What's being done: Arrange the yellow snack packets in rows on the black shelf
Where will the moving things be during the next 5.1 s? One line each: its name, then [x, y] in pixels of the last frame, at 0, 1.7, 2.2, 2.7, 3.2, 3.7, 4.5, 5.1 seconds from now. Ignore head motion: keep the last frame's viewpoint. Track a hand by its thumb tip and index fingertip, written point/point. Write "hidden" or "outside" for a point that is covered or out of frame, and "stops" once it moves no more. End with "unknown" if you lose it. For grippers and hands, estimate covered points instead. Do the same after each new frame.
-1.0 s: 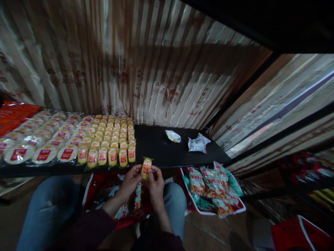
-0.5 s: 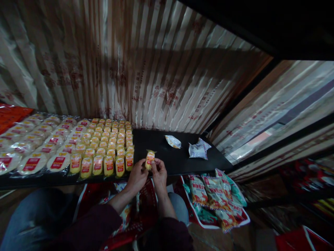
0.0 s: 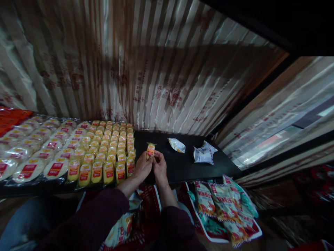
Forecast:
yellow snack packet with red label: [150, 151] [141, 133] [142, 133] [147, 142] [136, 182] [121, 180] [130, 172] [129, 173]
left hand: [150, 157]/[151, 154] [145, 139]/[147, 140] [146, 140]/[148, 140] [150, 154]/[155, 153] [133, 213]/[141, 194] [117, 206]/[124, 189] [124, 199]/[132, 184] [121, 200]/[130, 184]
right hand: [152, 156]/[153, 153] [144, 137]/[144, 135] [146, 135]/[144, 134] [148, 148]/[150, 144] [138, 190]/[139, 180] [128, 188]/[126, 180] [135, 179]/[134, 177] [134, 180]/[134, 172]

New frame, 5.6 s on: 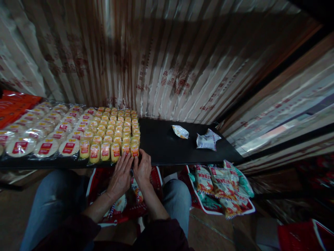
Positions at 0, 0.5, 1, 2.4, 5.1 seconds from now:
left hand: [127, 171]/[134, 157] [129, 169]/[139, 158] [134, 166]/[141, 157] [136, 166]/[141, 155] [116, 192]/[120, 187]
right hand: [138, 157]/[139, 150] [139, 160]/[139, 152] [148, 137]/[147, 133] [160, 147]/[152, 142] [145, 180]/[144, 180]

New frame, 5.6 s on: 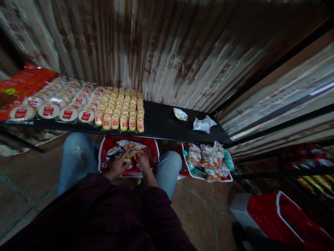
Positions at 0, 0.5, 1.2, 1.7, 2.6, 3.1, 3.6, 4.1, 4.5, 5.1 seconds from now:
left hand: [128, 162]/[129, 151] [126, 154]/[125, 157] [124, 154]/[124, 151] [125, 155]/[125, 152] [124, 155]/[125, 152] [122, 154]/[124, 151] [127, 156]/[128, 150] [128, 156]/[127, 154] stops
right hand: [137, 152]/[139, 153] [134, 151]/[133, 152] [130, 152]/[131, 152] [130, 153]/[131, 152] [129, 153]/[129, 153] [130, 153]/[130, 152] [129, 154]/[129, 154] [130, 156]/[130, 151] stops

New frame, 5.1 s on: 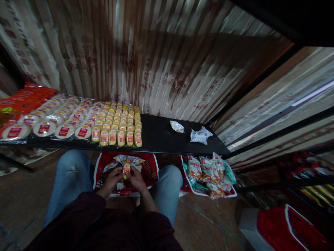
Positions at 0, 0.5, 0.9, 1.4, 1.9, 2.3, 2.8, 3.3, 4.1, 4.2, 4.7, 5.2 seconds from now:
yellow snack packet with red label: [126, 171] [129, 166] [135, 157] [137, 146] [139, 144] [135, 145] [117, 146] [92, 138] [95, 136] [95, 136] [96, 134] [98, 134]
left hand: [125, 174]/[123, 170] [128, 170]/[126, 165] [132, 162]/[131, 156] [135, 154]/[134, 146] [136, 154]/[136, 144] [133, 156]/[132, 146] [118, 154]/[113, 144] [96, 142]/[86, 133] [99, 140]/[92, 132] [99, 140]/[95, 132] [106, 140]/[96, 131] [109, 140]/[97, 131]
right hand: [127, 173]/[126, 168] [129, 168]/[129, 162] [134, 160]/[135, 154] [138, 148]/[139, 143] [140, 145]/[140, 141] [136, 149]/[138, 145] [120, 149]/[120, 145] [132, 145]/[133, 139] [137, 144]/[138, 138] [137, 144]/[138, 138] [134, 138]/[139, 130] [135, 133]/[143, 127]

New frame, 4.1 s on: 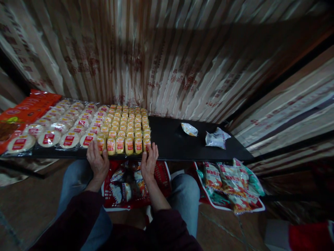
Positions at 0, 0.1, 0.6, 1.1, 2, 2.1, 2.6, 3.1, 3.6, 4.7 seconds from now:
left hand: [105, 150]/[97, 140] [105, 149]/[100, 140] [113, 150]/[101, 140] [115, 149]/[103, 139] [115, 149]/[104, 139] [115, 149]/[105, 139] [116, 149]/[107, 138] [116, 148]/[109, 137] [116, 149]/[108, 138] [117, 151]/[108, 139]
right hand: [146, 153]/[147, 145] [147, 153]/[148, 145] [142, 145]/[148, 135] [144, 140]/[152, 132] [135, 144]/[149, 133] [136, 143]/[149, 133] [135, 144]/[147, 133] [135, 143]/[146, 133] [135, 144]/[147, 133] [145, 144]/[152, 134]

